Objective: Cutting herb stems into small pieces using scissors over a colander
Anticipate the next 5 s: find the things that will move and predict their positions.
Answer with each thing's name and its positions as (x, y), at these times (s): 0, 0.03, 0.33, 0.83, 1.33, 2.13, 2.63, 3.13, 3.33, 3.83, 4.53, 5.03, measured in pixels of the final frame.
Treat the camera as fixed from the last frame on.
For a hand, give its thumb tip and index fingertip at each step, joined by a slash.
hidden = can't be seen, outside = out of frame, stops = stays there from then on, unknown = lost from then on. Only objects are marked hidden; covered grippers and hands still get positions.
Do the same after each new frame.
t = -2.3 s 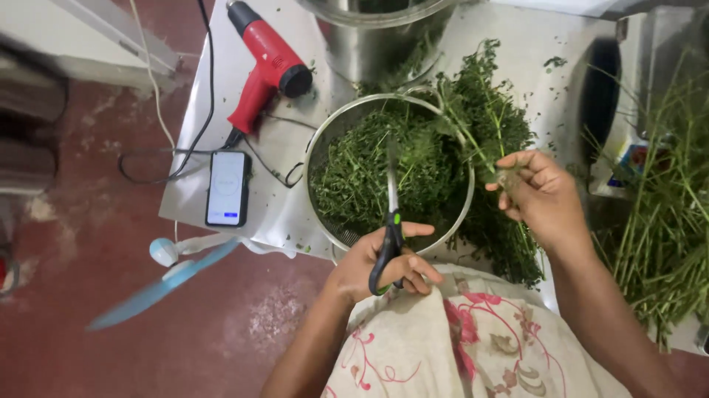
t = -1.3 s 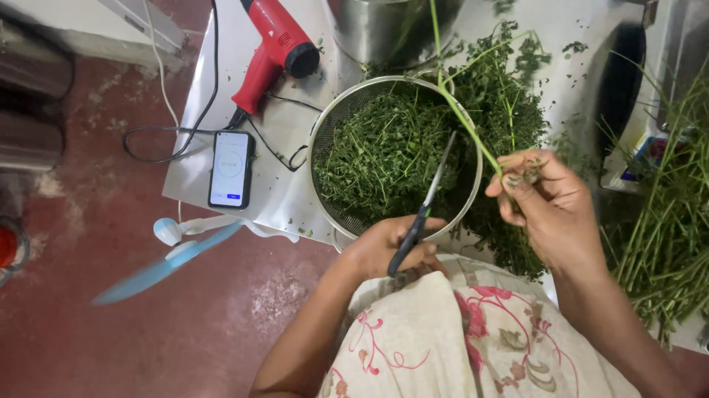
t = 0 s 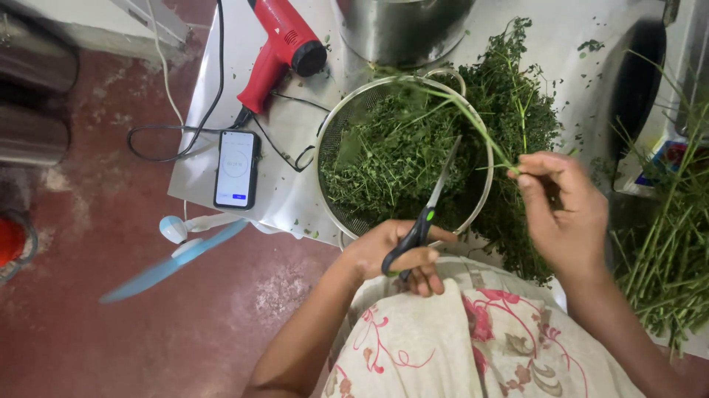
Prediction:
black and green scissors: (428, 214) (425, 216) (414, 207) (436, 213) (431, 222) (432, 206) (405, 228) (404, 214) (409, 217) (417, 200) (415, 221) (422, 191)
long green herb stem: (487, 137) (487, 134) (492, 141) (482, 137) (491, 144) (487, 151) (490, 151) (494, 154) (495, 157) (489, 167) (501, 137) (500, 163)
left hand: (435, 260)/(458, 242) (430, 265)/(455, 242) (417, 226)/(449, 209) (444, 254)/(461, 219) (423, 265)/(443, 228) (441, 248)/(457, 224) (405, 272)/(429, 235) (404, 261)/(438, 229) (403, 263)/(441, 231) (421, 243)/(448, 215) (413, 277)/(474, 237) (421, 246)/(472, 210)
right hand: (524, 174)/(525, 162) (527, 175)/(528, 163) (526, 182)/(529, 166) (502, 165)/(479, 159) (510, 145)/(505, 145) (504, 160)/(503, 161) (499, 149)/(499, 160) (503, 155)/(509, 167) (503, 157)/(506, 166) (501, 170)/(502, 175) (519, 147)/(522, 156) (528, 170)/(526, 170)

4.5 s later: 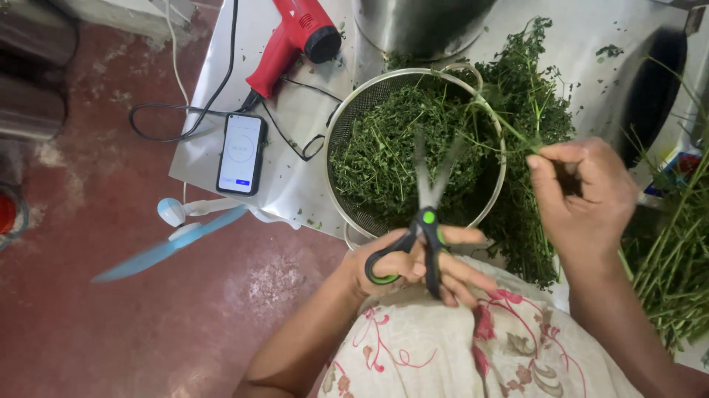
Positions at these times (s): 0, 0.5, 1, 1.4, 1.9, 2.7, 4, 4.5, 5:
black and green scissors: (428, 218) (436, 189) (431, 184) (403, 173) (428, 175) (415, 173) (421, 188) (383, 174) (413, 207)
long green herb stem: (521, 138) (518, 164) (562, 153) hidden hidden hidden hidden hidden hidden
branched green herb stem: hidden hidden hidden hidden hidden hidden (544, 160) (606, 144) (650, 118)
left hand: (424, 275)/(486, 238) (433, 244)/(485, 210) (447, 225)/(467, 213) (422, 218)/(439, 196) (450, 221)/(464, 199) (439, 215)/(450, 193) (444, 245)/(456, 198) (420, 204)/(399, 147) (432, 266)/(437, 201)
right hand: (539, 149)/(542, 158) (546, 173)/(544, 172) (593, 170)/(589, 167) outside (648, 185)/(643, 172) (611, 209)/(615, 198) (538, 168)/(547, 166) (604, 183)/(612, 168) (629, 195)/(640, 190)

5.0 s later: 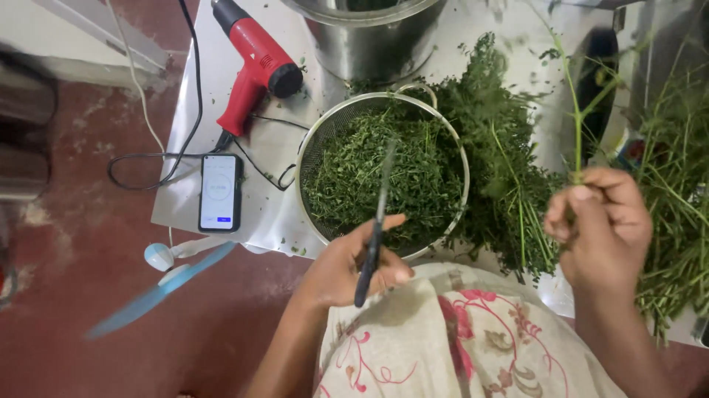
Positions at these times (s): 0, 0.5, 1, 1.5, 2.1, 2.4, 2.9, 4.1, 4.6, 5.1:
black and green scissors: (378, 227) (443, 241) (438, 235) (413, 220) (424, 223) (404, 225) (393, 233) (390, 227) (397, 221) (386, 224)
branched green herb stem: (577, 119) (504, 138) (454, 156) (466, 152) (421, 179) (439, 175) (433, 181) (476, 173) (464, 185) (478, 183)
left hand: (401, 282)/(402, 217) (448, 294)/(467, 244) (421, 278)/(457, 247) (422, 257)/(439, 231) (412, 261)/(450, 234) (405, 263)/(422, 240) (383, 277)/(419, 245) (394, 274)/(414, 249) (382, 275)/(433, 247) (389, 267)/(413, 249)
right hand: (574, 190)/(581, 185) (520, 187)/(521, 186) (492, 195)/(491, 192) (500, 196)/(494, 194) (473, 208)/(463, 208) (488, 208)/(479, 203) (479, 209)/(473, 203) (522, 215)/(515, 211) (514, 219)/(508, 212) (526, 220)/(514, 223)

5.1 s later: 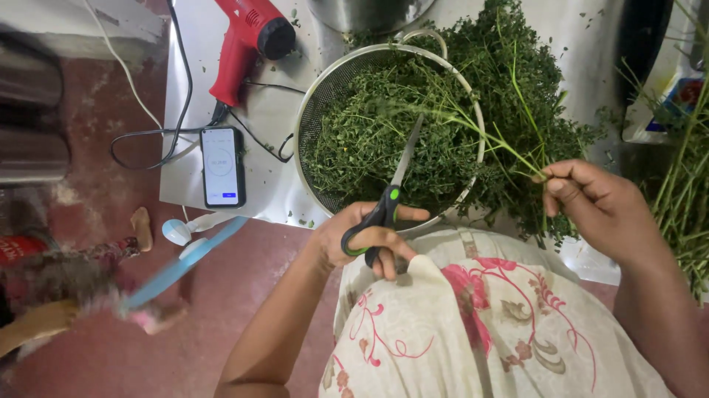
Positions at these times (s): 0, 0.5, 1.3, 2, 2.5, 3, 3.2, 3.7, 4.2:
black and green scissors: (392, 193) (399, 210) (412, 213) (412, 207) (403, 206) (396, 209) (395, 205) (395, 224) (402, 210)
branched green herb stem: (496, 142) (497, 159) (492, 166) (478, 166) (446, 135) (443, 135) (441, 141) (461, 120) (411, 139)
left hand: (397, 240)/(423, 219) (395, 255)/(432, 230) (402, 258)/(436, 246) (402, 251)/(437, 231) (401, 251)/(428, 226) (397, 254)/(421, 214) (396, 251)/(420, 209) (393, 268)/(420, 228) (393, 249)/(429, 226)
right hand: (551, 182)/(537, 185) (558, 202)/(535, 205) (553, 208)/(529, 207) (533, 198)/(511, 182) (454, 147)/(456, 136) (460, 153)/(452, 138) (458, 165)/(450, 149) (479, 141)/(472, 129) (431, 151)/(428, 142)

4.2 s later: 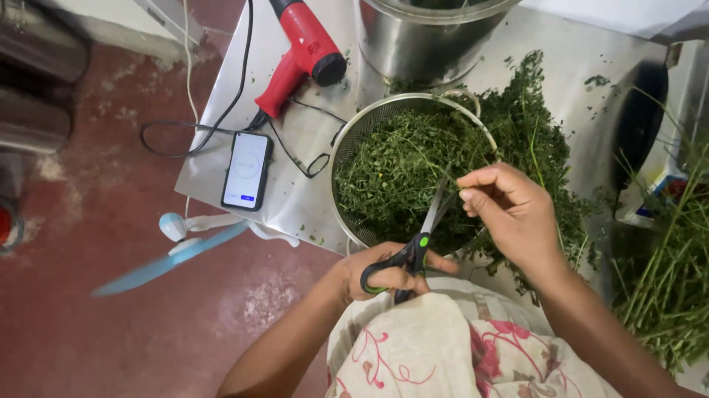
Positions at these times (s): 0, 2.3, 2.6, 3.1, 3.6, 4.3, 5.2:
black and green scissors: (422, 241) (410, 202) (414, 228) (431, 257) (435, 245) (424, 242) (419, 235)
leafy green herb stem: hidden (507, 198) (501, 169) (508, 107) (452, 128) (443, 143) (466, 149)
left hand: (410, 276)/(444, 261) (425, 247)/(441, 228) (425, 288)/(437, 238) (415, 289)/(476, 291) (433, 281)/(472, 277) (418, 281)/(450, 274) (419, 278)/(445, 249)
right hand: (465, 191)/(464, 183) (541, 213)/(542, 206) (517, 209)/(519, 205) (507, 142)/(505, 135) (457, 160)/(454, 163) (449, 172)/(443, 168) (471, 179)/(466, 174)

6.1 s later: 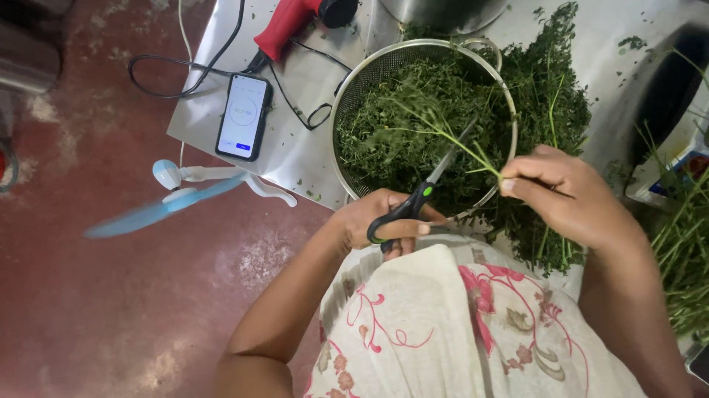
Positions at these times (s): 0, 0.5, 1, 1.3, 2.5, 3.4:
black and green scissors: (425, 190) (407, 201) (424, 186) (415, 190) (412, 199) (396, 157)
leafy green herb stem: (465, 149) (504, 123) (470, 154) (483, 139) (526, 149) hidden
left hand: (428, 231)/(444, 224) (399, 248)/(437, 219) (422, 230)/(453, 222) (420, 230)/(437, 227) (409, 238)/(436, 207) (413, 184)/(424, 174)
right hand: (506, 181)/(497, 188) (525, 163)/(525, 169) (504, 190)/(501, 190) (517, 183)/(512, 190) (564, 191)/(556, 192) outside

